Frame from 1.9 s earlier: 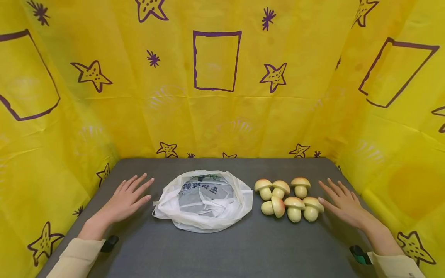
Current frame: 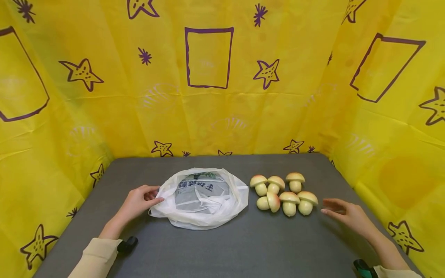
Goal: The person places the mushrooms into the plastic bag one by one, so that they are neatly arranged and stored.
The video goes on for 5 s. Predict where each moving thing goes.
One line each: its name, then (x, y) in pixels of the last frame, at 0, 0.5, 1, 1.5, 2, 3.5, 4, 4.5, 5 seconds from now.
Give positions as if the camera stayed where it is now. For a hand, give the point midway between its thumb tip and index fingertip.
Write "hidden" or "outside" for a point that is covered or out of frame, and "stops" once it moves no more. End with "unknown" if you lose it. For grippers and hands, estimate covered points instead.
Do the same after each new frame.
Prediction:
cream toy mushroom with orange-tinted cap: (307, 202) (307, 202) (307, 202) (305, 199) (304, 197) (308, 196) (309, 191) (304, 186) (292, 181)
right hand: (323, 207) (317, 212) (312, 210) (310, 207) (308, 205) (312, 204) (315, 198) (310, 191) (296, 187)

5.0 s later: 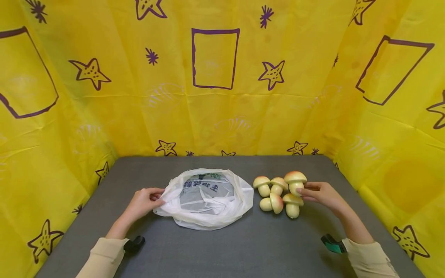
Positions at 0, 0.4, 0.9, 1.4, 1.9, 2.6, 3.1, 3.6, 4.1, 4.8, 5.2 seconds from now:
cream toy mushroom with orange-tinted cap: (296, 182) (285, 179) (272, 176) (262, 173) (254, 174) (242, 173) (234, 172) (228, 172) (221, 173) (210, 176) (205, 177)
right hand: (300, 188) (289, 185) (276, 181) (265, 179) (257, 178) (243, 179) (236, 178) (229, 179) (220, 179) (209, 182) (203, 183)

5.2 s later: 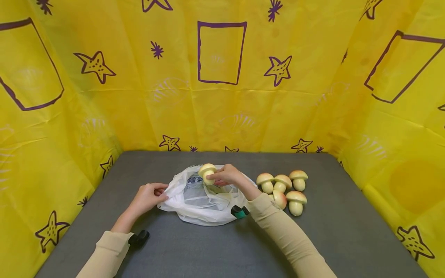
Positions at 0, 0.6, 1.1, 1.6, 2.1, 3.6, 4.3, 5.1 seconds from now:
cream toy mushroom with orange-tinted cap: (209, 174) (202, 176) (202, 178) (200, 179) (197, 179) stops
right hand: (207, 180) (201, 183) (201, 183) (200, 183) (196, 184) (195, 188) (201, 179) (221, 174)

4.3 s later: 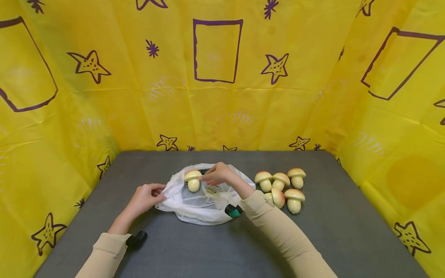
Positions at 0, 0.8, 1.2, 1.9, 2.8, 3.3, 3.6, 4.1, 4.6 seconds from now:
right hand: (199, 179) (219, 173) (237, 171) (262, 171) (287, 172) (299, 173) (305, 177) (304, 180) (300, 181)

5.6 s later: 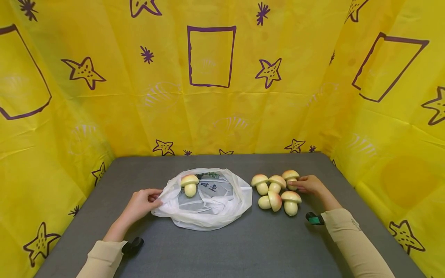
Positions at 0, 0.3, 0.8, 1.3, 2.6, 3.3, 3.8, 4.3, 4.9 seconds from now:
cream toy mushroom with orange-tinted cap: (291, 180) (292, 179) (296, 176) (297, 175) (282, 173) (270, 171) (259, 170) (248, 170) (237, 170)
right hand: (293, 183) (294, 183) (297, 180) (299, 179) (284, 176) (271, 174) (262, 173) (250, 173) (240, 173)

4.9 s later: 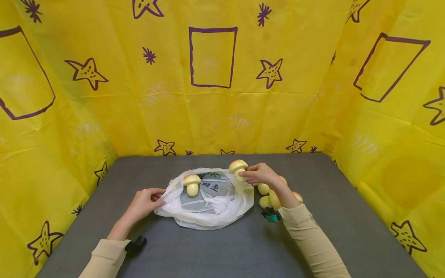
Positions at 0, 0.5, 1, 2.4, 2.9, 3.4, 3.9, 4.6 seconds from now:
cream toy mushroom with orange-tinted cap: (239, 170) (232, 171) (225, 173) (213, 180) (211, 181) (210, 182) stops
right hand: (241, 173) (233, 176) (226, 178) (213, 184) (211, 184) (210, 185) (211, 188) (208, 190)

